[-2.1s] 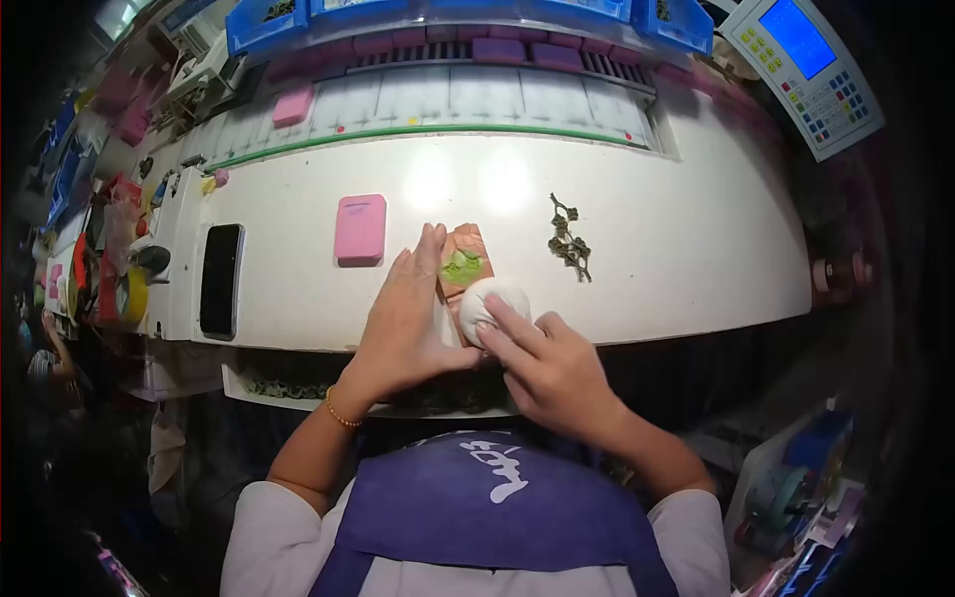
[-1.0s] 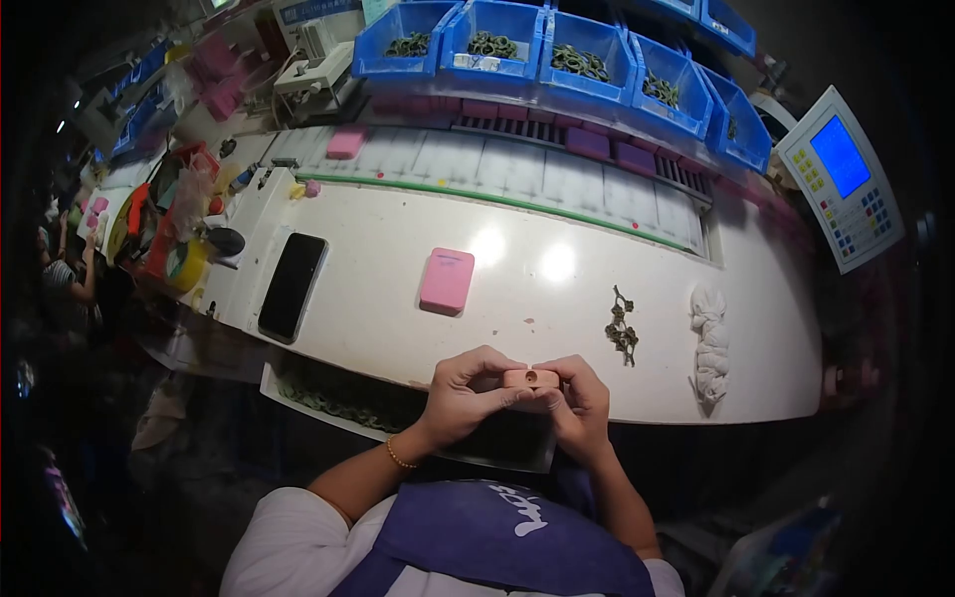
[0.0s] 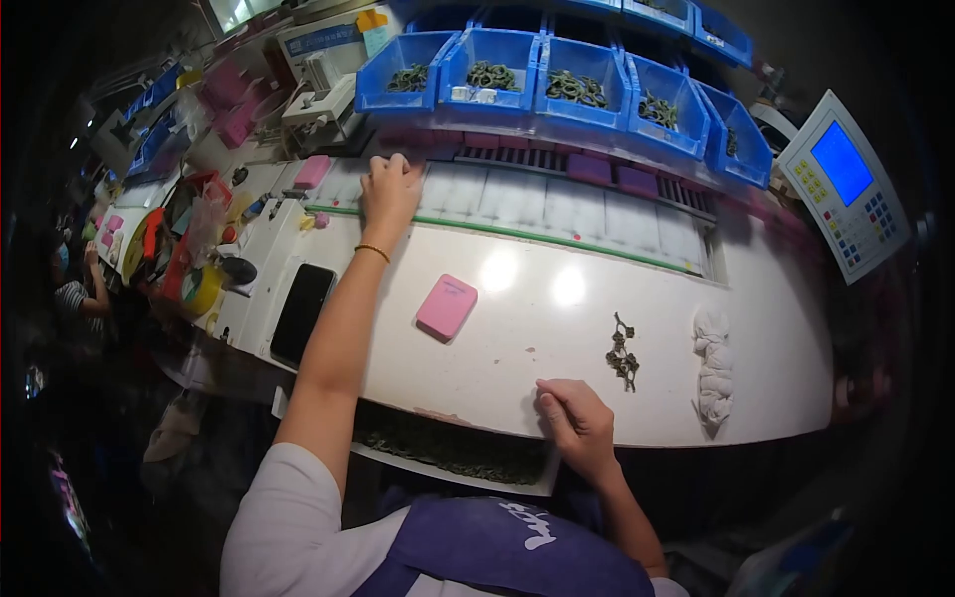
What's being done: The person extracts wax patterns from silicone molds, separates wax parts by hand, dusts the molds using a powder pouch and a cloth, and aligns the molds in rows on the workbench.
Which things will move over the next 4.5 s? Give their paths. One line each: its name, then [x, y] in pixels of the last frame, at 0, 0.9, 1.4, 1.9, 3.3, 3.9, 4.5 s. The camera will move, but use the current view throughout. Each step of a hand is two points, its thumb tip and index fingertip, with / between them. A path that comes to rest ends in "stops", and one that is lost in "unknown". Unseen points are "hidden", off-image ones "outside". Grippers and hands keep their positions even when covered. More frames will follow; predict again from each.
orange silicone mold: [465, 284] [417, 182] stops
pink silicone mold: [446, 306] [527, 383] [531, 388] [544, 394] [550, 370] [531, 375] [544, 399]
white cloth powder pouch: [712, 367] [712, 367] [712, 367] [712, 367] [706, 345] [544, 335] [712, 389]
left hand: [412, 177]/[401, 168] [537, 406]/[525, 366] [544, 418]/[535, 363] [520, 391]/[523, 347] [543, 416]/[524, 315] [539, 413]/[512, 310] [535, 413]/[545, 380]
right hand: [546, 399]/[544, 384] [530, 410]/[536, 374] [552, 359]/[542, 338] [576, 388]/[581, 367] [708, 355]/[729, 325] [558, 378]/[542, 340] [545, 412]/[551, 372]

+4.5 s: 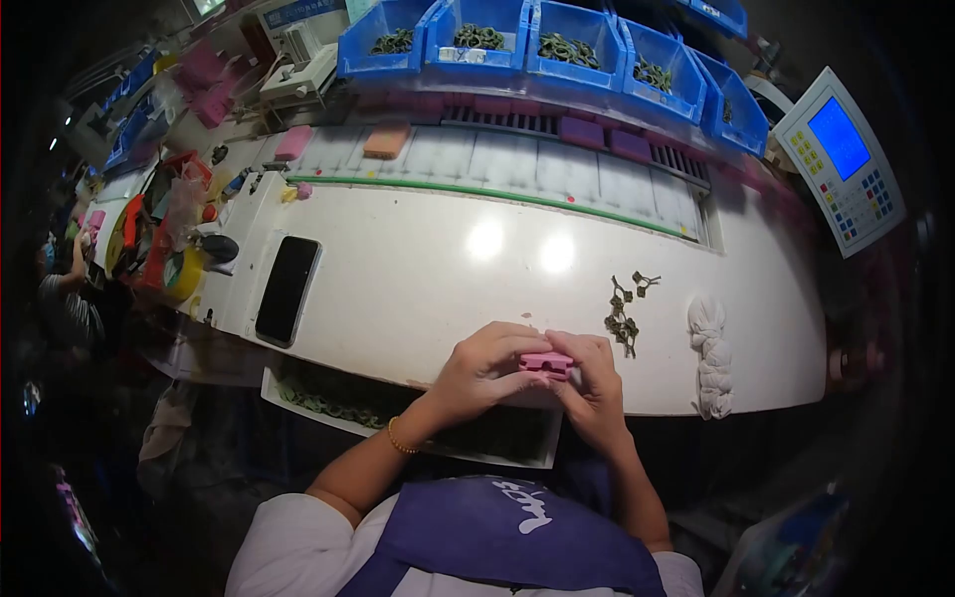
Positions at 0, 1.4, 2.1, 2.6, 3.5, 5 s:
pink silicone mold: [546, 366] [606, 309] [536, 327] [460, 150] [370, 152] [370, 152]
green Y-shaped wax pattern: hidden hidden hidden hidden [622, 322] [605, 376]
left hand: [535, 381]/[545, 346] [561, 316]/[559, 294] [535, 359]/[524, 329] [467, 167]/[442, 162] [607, 353]/[609, 329] [581, 395]/[584, 394]
right hand: [544, 380]/[551, 338] [558, 337]/[571, 282] [551, 348]/[564, 302] [535, 389]/[536, 368] [635, 338]/[638, 337] [607, 383]/[596, 386]

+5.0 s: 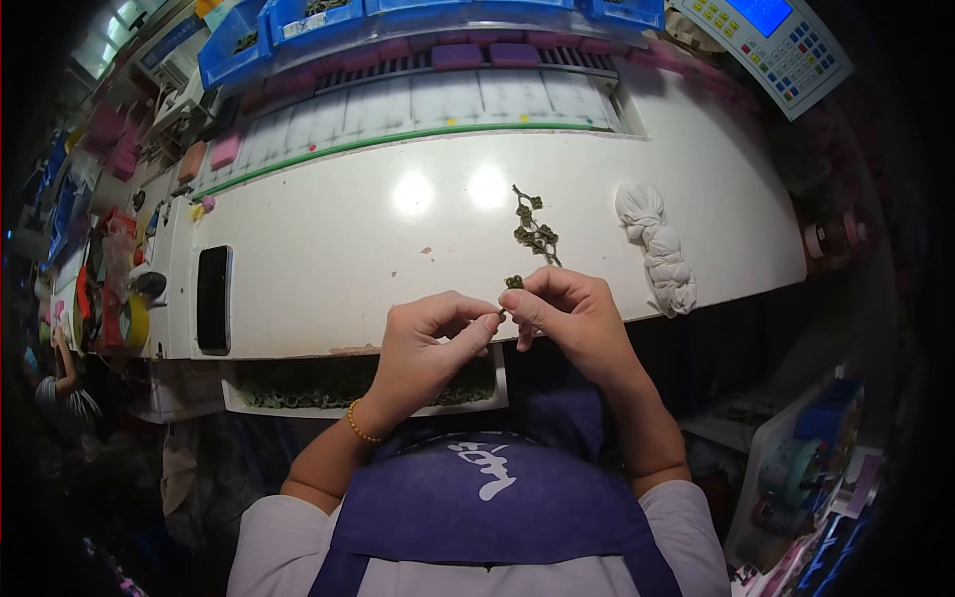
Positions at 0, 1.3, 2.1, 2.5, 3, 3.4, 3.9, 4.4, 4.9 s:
green Y-shaped wax pattern: [512, 293] [471, 258] stops
green Y-shaped wax pattern: hidden [503, 255] [470, 308] [495, 236] stops
green Y-shaped wax pattern: [527, 201] [527, 201] [527, 201] [527, 201] [499, 240] [496, 244] [502, 261] [508, 276] [508, 276]
green Y-shaped wax pattern: hidden hidden hidden hidden hidden hidden hidden [551, 241] [566, 214]
left hand: [490, 320]/[495, 318] [491, 286]/[503, 288] [472, 313]/[479, 329] [426, 378]/[413, 379] [485, 245]/[490, 230] [482, 269]/[485, 264] [460, 320]/[462, 317] [449, 351]/[448, 345] [497, 316]/[503, 306]
right hand: [509, 300]/[504, 306] [509, 264]/[494, 278] [486, 319]/[485, 296] [522, 212]/[546, 186] [514, 242]/[512, 227] [508, 257]/[495, 237] [484, 321]/[469, 295] [542, 252]/[551, 228] [524, 288]/[510, 262]

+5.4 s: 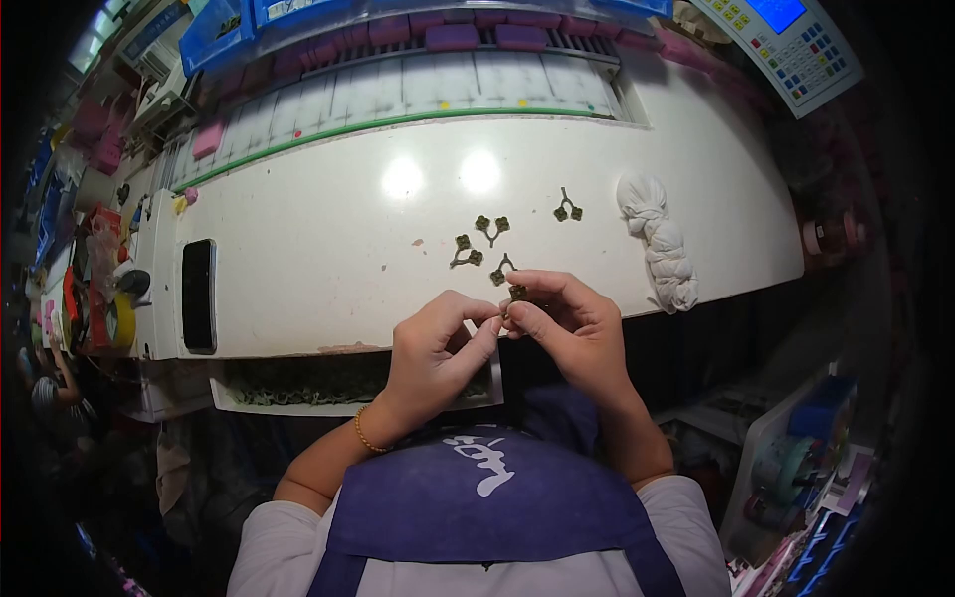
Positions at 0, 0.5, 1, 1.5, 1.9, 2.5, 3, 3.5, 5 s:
green Y-shaped wax pattern: [466, 252] [466, 252] [464, 248] [469, 312] [469, 322] [475, 323] [476, 306] [451, 255] [447, 250]
green Y-shaped wax pattern: [567, 207] [567, 207] [567, 207] [567, 207] [567, 207] [567, 207] [567, 207] [543, 219] [576, 208]
green Y-shaped wax pattern: [515, 297] [537, 258] [557, 222] [557, 222] [557, 222] [557, 222] [557, 222] [557, 222] [501, 265]
left hand: [491, 322]/[489, 319] [458, 368]/[459, 368] [458, 260]/[439, 249] [448, 291]/[444, 284] [454, 319]/[462, 331] [460, 323]/[467, 332] [466, 309]/[465, 312] [461, 244]/[447, 221] [477, 276]/[467, 276]
right hand: [515, 312]/[505, 277] [528, 306]/[522, 271] [497, 283]/[497, 256] [476, 320]/[472, 305] [494, 318]/[490, 292] [495, 328]/[489, 309] [537, 274]/[542, 250] [542, 221]/[556, 193] [578, 223]/[595, 204]

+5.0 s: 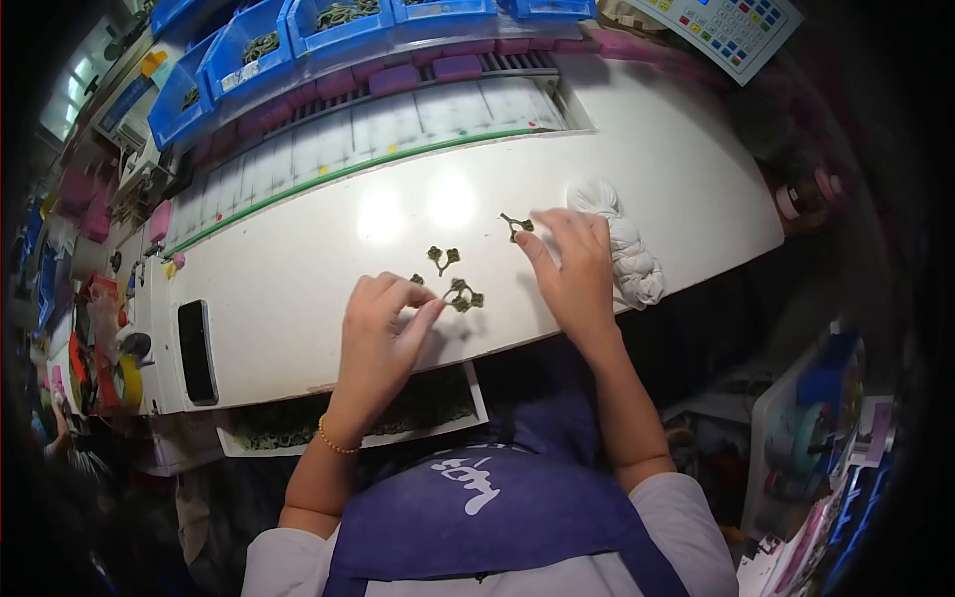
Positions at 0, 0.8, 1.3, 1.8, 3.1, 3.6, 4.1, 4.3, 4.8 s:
white cloth powder pouch: [624, 243] [624, 243] [624, 243] [624, 243] [624, 243] [598, 218] [707, 211] stops
green Y-shaped wax pattern: [518, 225] [473, 280] hidden hidden hidden hidden hidden hidden hidden
left hand: [434, 304]/[425, 306] [442, 287]/[449, 268] [451, 308]/[448, 310] [383, 407]/[377, 397] unknown
right hand: [524, 240]/[539, 218] [476, 287]/[464, 242] [468, 328]/[438, 280] [469, 263]/[468, 230] [420, 268]/[417, 268] [612, 243]/[610, 207] [723, 99]/[721, 92] [705, 71]/[708, 66] [707, 88]/[702, 64]

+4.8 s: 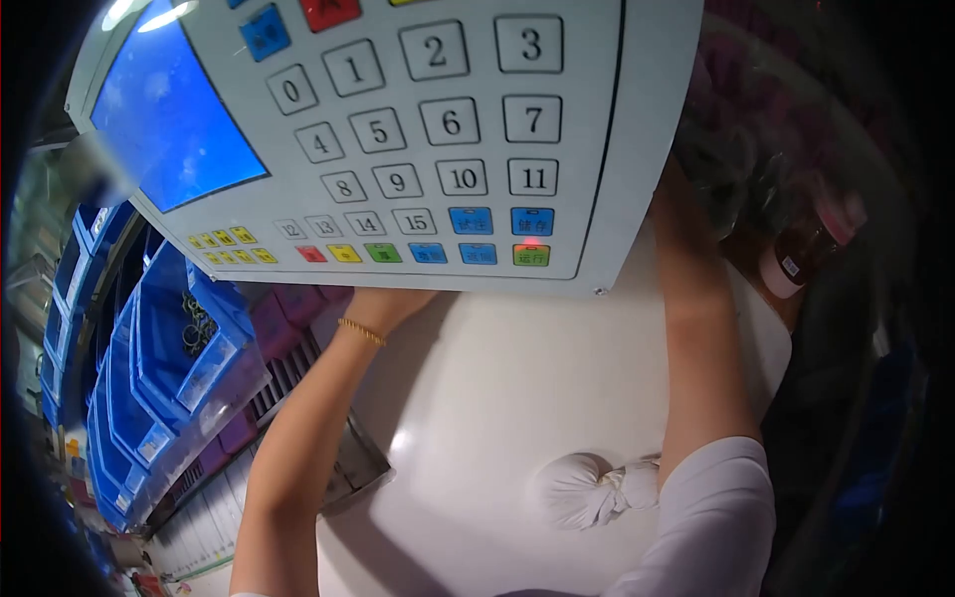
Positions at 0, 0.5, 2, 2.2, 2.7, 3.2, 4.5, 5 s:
row of pink silicone molds: hidden [438, 302] [510, 292] [494, 359] [327, 538] [264, 544] [259, 533] [259, 533]
mauve silicone mold: hidden hidden hidden hidden hidden hidden [337, 588] outside
left hand: [452, 271]/[441, 244] [466, 308]/[441, 266] [500, 355]/[437, 276] [478, 457]/[400, 375] outside/[256, 576] outside/[191, 579] outside outside
right hand: [588, 141]/[562, 109] [594, 135]/[549, 122] [608, 226]/[573, 193] [583, 241]/[539, 205] outside/[356, 530] outside/[257, 555] outside/[328, 571] outside

